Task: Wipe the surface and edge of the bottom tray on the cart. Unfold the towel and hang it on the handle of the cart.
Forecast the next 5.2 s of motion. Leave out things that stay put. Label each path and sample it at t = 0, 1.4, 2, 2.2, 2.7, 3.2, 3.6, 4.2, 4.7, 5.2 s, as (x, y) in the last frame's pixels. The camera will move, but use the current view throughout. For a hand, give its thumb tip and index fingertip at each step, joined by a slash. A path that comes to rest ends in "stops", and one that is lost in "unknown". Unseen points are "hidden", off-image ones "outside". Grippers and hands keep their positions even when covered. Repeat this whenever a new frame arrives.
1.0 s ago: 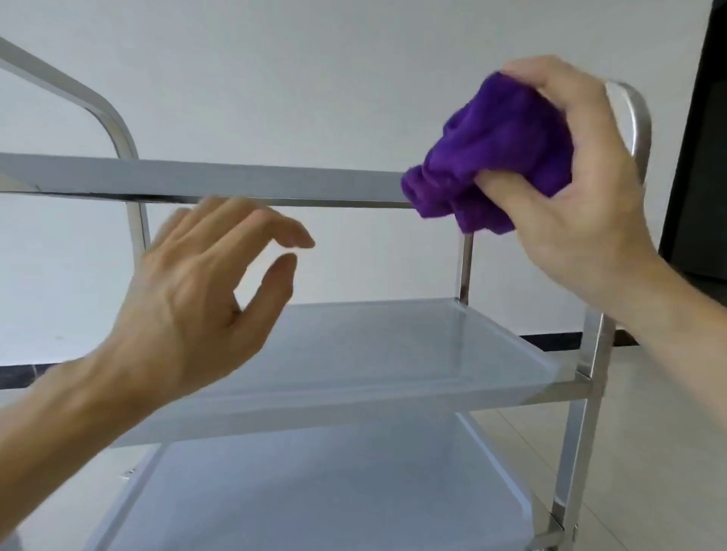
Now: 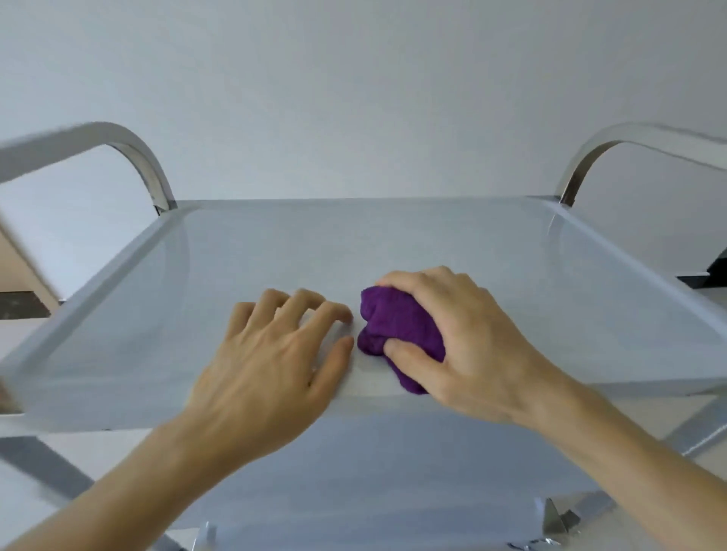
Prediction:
purple towel: (400, 332) (354, 183) (345, 170) (343, 169) (341, 166) (330, 66) (323, 3) outside outside outside
left hand: (344, 336)/(347, 326) (325, 186)/(327, 187) (319, 175)/(321, 171) (318, 173)/(322, 170) (320, 168)/(323, 166) (317, 54)/(315, 65) outside/(309, 11) outside outside outside
right hand: (390, 344)/(377, 289) (353, 186)/(349, 167) (341, 172)/(339, 157) (341, 171)/(340, 155) (336, 165)/(337, 158) (330, 46)/(327, 56) outside outside outside outside

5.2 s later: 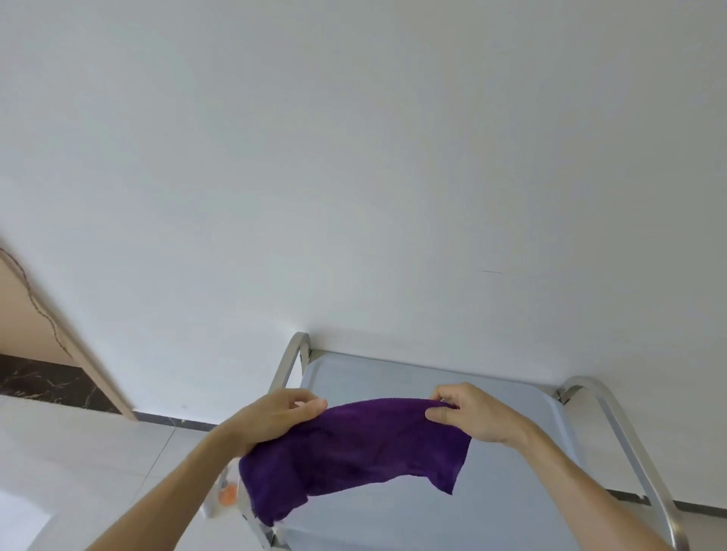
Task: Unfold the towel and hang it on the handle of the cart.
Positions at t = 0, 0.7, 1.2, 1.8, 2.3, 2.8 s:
purple towel: (358, 445) (282, 322) (283, 400) (267, 410) (277, 383) (274, 393)
left hand: (328, 399)/(324, 421) (222, 296)/(229, 297) (215, 428)/(229, 423) (232, 428)/(250, 415) (261, 390)/(272, 375) (240, 448)/(258, 419)
right hand: (426, 411)/(426, 418) (352, 314)/(344, 320) (333, 432)/(321, 426) (280, 432)/(267, 420) (281, 407)/(278, 380) (278, 448)/(264, 422)

